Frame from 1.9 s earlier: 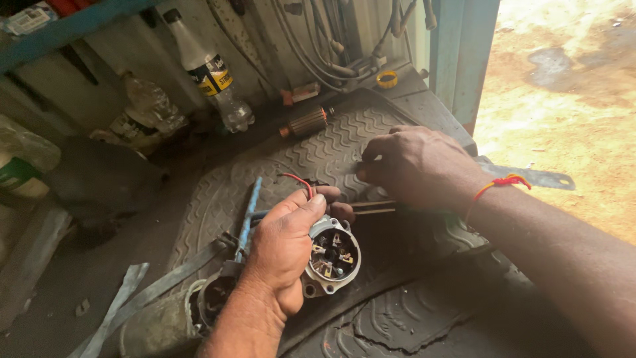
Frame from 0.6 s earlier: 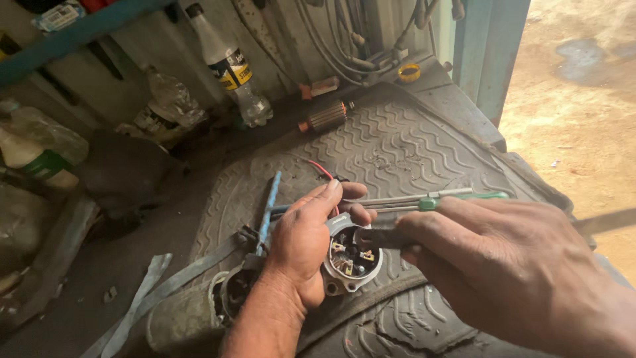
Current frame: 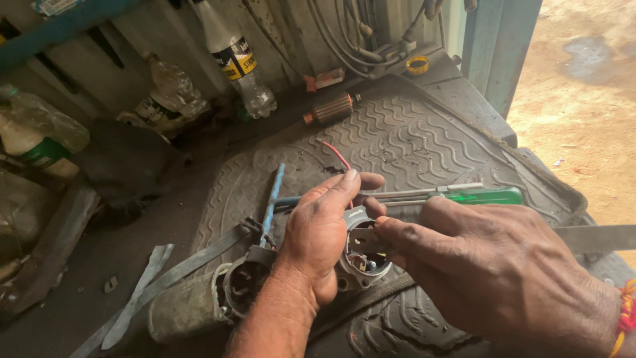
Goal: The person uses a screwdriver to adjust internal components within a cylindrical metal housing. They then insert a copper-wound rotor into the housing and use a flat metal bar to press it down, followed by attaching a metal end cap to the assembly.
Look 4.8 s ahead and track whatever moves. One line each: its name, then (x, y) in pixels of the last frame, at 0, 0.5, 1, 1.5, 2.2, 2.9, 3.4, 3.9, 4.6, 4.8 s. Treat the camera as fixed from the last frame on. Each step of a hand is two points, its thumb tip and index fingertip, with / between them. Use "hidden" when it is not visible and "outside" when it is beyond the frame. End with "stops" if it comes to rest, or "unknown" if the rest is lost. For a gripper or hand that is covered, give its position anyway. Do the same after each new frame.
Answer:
round metal end cap with brushes and red wire: (362, 255) (363, 254) (363, 255) (362, 253) (348, 224) (359, 226) (363, 222) (369, 222) (363, 229) (364, 228)
flat metal hacksaw blade: (561, 240) (573, 240) (562, 242) (556, 242) (532, 230) (511, 227) stops
left hand: (347, 172)/(376, 182) (345, 175)/(374, 184) (345, 173)/(374, 183) (345, 173)/(373, 182) (307, 162)/(335, 169) (326, 159)/(355, 174) (320, 163)/(350, 173) (323, 161)/(352, 171) (339, 155)/(365, 172) (339, 156)/(363, 171)
right hand: (399, 257)/(372, 223) (409, 255)/(392, 226) (401, 263)/(384, 239) (399, 259)/(383, 233) (400, 326)/(415, 293) (396, 293)/(357, 232) (388, 293)/(360, 211) (400, 261)/(378, 216) (414, 259)/(369, 239) (416, 248)/(373, 230)

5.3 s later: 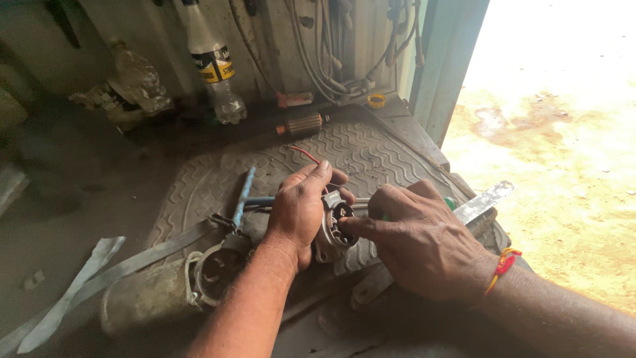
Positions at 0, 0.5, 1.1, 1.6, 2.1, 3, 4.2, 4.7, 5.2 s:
copper-wound rotor: (303, 125) (303, 125) (303, 125) (303, 125) (303, 125) (304, 124) (437, 237) (425, 237) (433, 243)
left hand: (322, 161)/(342, 178) (323, 162)/(342, 179) (323, 162)/(343, 178) (324, 164)/(344, 178) (324, 165)/(344, 180) (329, 163)/(338, 181) (327, 167)/(340, 182) (321, 167)/(340, 176) (335, 173)/(323, 199)
right hand: (384, 244)/(343, 230) (382, 249)/(343, 233) (382, 246)/(344, 228) (383, 239)/(352, 229) (378, 246)/(343, 233) (298, 141)/(287, 114) (462, 274)/(444, 245) (465, 259)/(447, 234) (451, 247)/(424, 226)

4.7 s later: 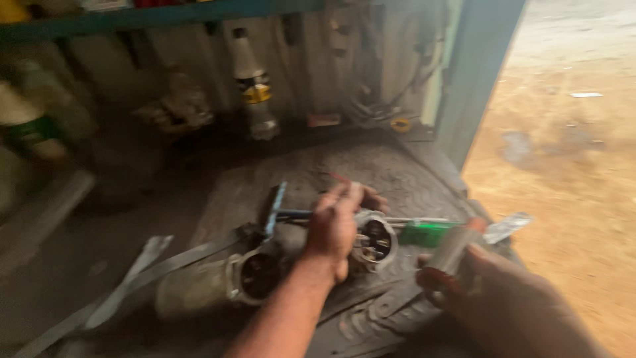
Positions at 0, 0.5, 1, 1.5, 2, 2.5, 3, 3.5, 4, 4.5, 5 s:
copper-wound rotor: (450, 259) (461, 265) (479, 258) (469, 271) (469, 275) (460, 281) (446, 294) (453, 298) (473, 280) (457, 297) (459, 292)
left hand: (355, 187)/(372, 196) (367, 193)/(354, 215) (480, 261)/(446, 206) (478, 262)/(473, 230) (468, 254)/(470, 236) (444, 238)/(450, 229) (436, 240)/(444, 239) (435, 238)/(442, 235) (448, 242)/(446, 238) (442, 239)/(444, 240) (442, 242)/(446, 239)
right hand: (488, 283)/(471, 258) (475, 270)/(449, 249) (452, 284)/(450, 234) (437, 301)/(459, 252) (438, 303)/(461, 256) (444, 310)/(459, 259) (452, 313)/(437, 267) (470, 305)/(437, 263) (437, 302)/(465, 259) (464, 309)/(440, 270) (445, 310)/(443, 269)

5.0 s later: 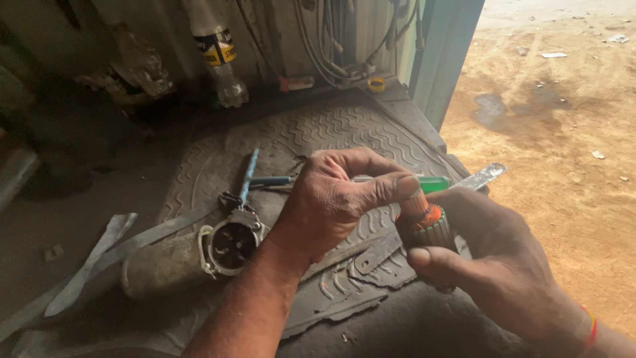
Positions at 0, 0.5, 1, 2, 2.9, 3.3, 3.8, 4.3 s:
copper-wound rotor: (426, 234) (425, 236) (420, 232) (425, 233) (430, 222) (427, 248) (430, 233) (430, 232)
left hand: (407, 182)/(411, 182) (407, 188)/(411, 186) (412, 182)/(406, 190) (407, 180)/(411, 177) (407, 174)/(422, 179) (407, 186)/(424, 185) (411, 186)/(419, 182) (421, 191)/(425, 192)
right hand: (413, 252)/(411, 215) (418, 250)/(411, 223) (402, 256)/(412, 219) (410, 257)/(401, 210) (415, 248)/(415, 198) (437, 247)/(399, 221) (409, 257)/(416, 212) (408, 263)/(411, 214)

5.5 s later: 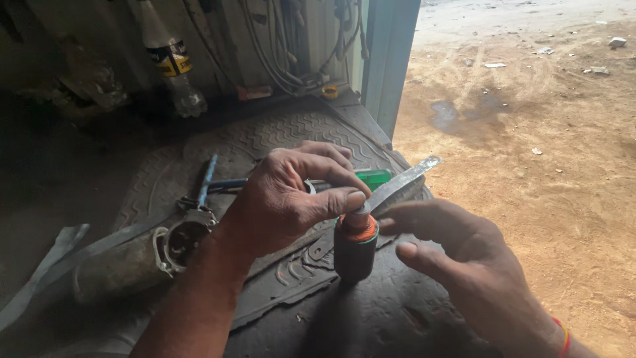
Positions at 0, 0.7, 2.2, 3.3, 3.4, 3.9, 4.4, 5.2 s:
round metal end cap with brushes and red wire: (309, 189) (309, 189) (299, 195) (317, 186) (329, 195) (375, 228) (378, 250) (376, 253)
copper-wound rotor: (355, 246) (346, 241) (352, 248) (381, 198) (389, 200) (440, 192) (484, 215) (445, 215)
left hand: (358, 206)/(361, 191) (343, 200)/(350, 187) (315, 227)/(286, 159) (324, 217)/(318, 113) (331, 231)/(331, 124) (384, 283)/(389, 159) (372, 298)/(400, 194) (336, 243)/(365, 199)
right hand: (399, 246)/(392, 216) (389, 260)/(380, 200) (346, 292)/(337, 245) (372, 224)/(365, 191) (380, 226)/(370, 190) (443, 223)/(436, 168) (499, 246)/(464, 197) (457, 249)/(422, 202)

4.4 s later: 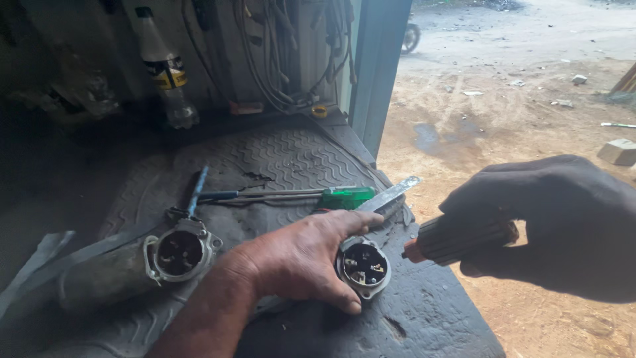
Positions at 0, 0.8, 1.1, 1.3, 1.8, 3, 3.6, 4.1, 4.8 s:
round metal end cap with brushes and red wire: (364, 267) (362, 270) (362, 270) (362, 270) (362, 270) (358, 280) stops
copper-wound rotor: (461, 237) (426, 236) (423, 234) (423, 233) (418, 228) (390, 250) (365, 243) (377, 230) (376, 225)
left hand: (358, 313)/(385, 215) (325, 260)/(353, 218) (301, 203)/(308, 172) (172, 122)/(152, 93) (162, 114)/(147, 90) (339, 260)/(335, 249) (339, 260)/(336, 247) (378, 264)/(371, 174) (380, 264)/(384, 221)
right hand: (474, 266)/(443, 220) (437, 268)/(406, 223) (434, 264)/(401, 223) (438, 258)/(407, 209) (432, 258)/(396, 209) (403, 276)/(372, 250) (378, 251)/(374, 237) (368, 262)/(354, 191) (424, 249)/(415, 188)

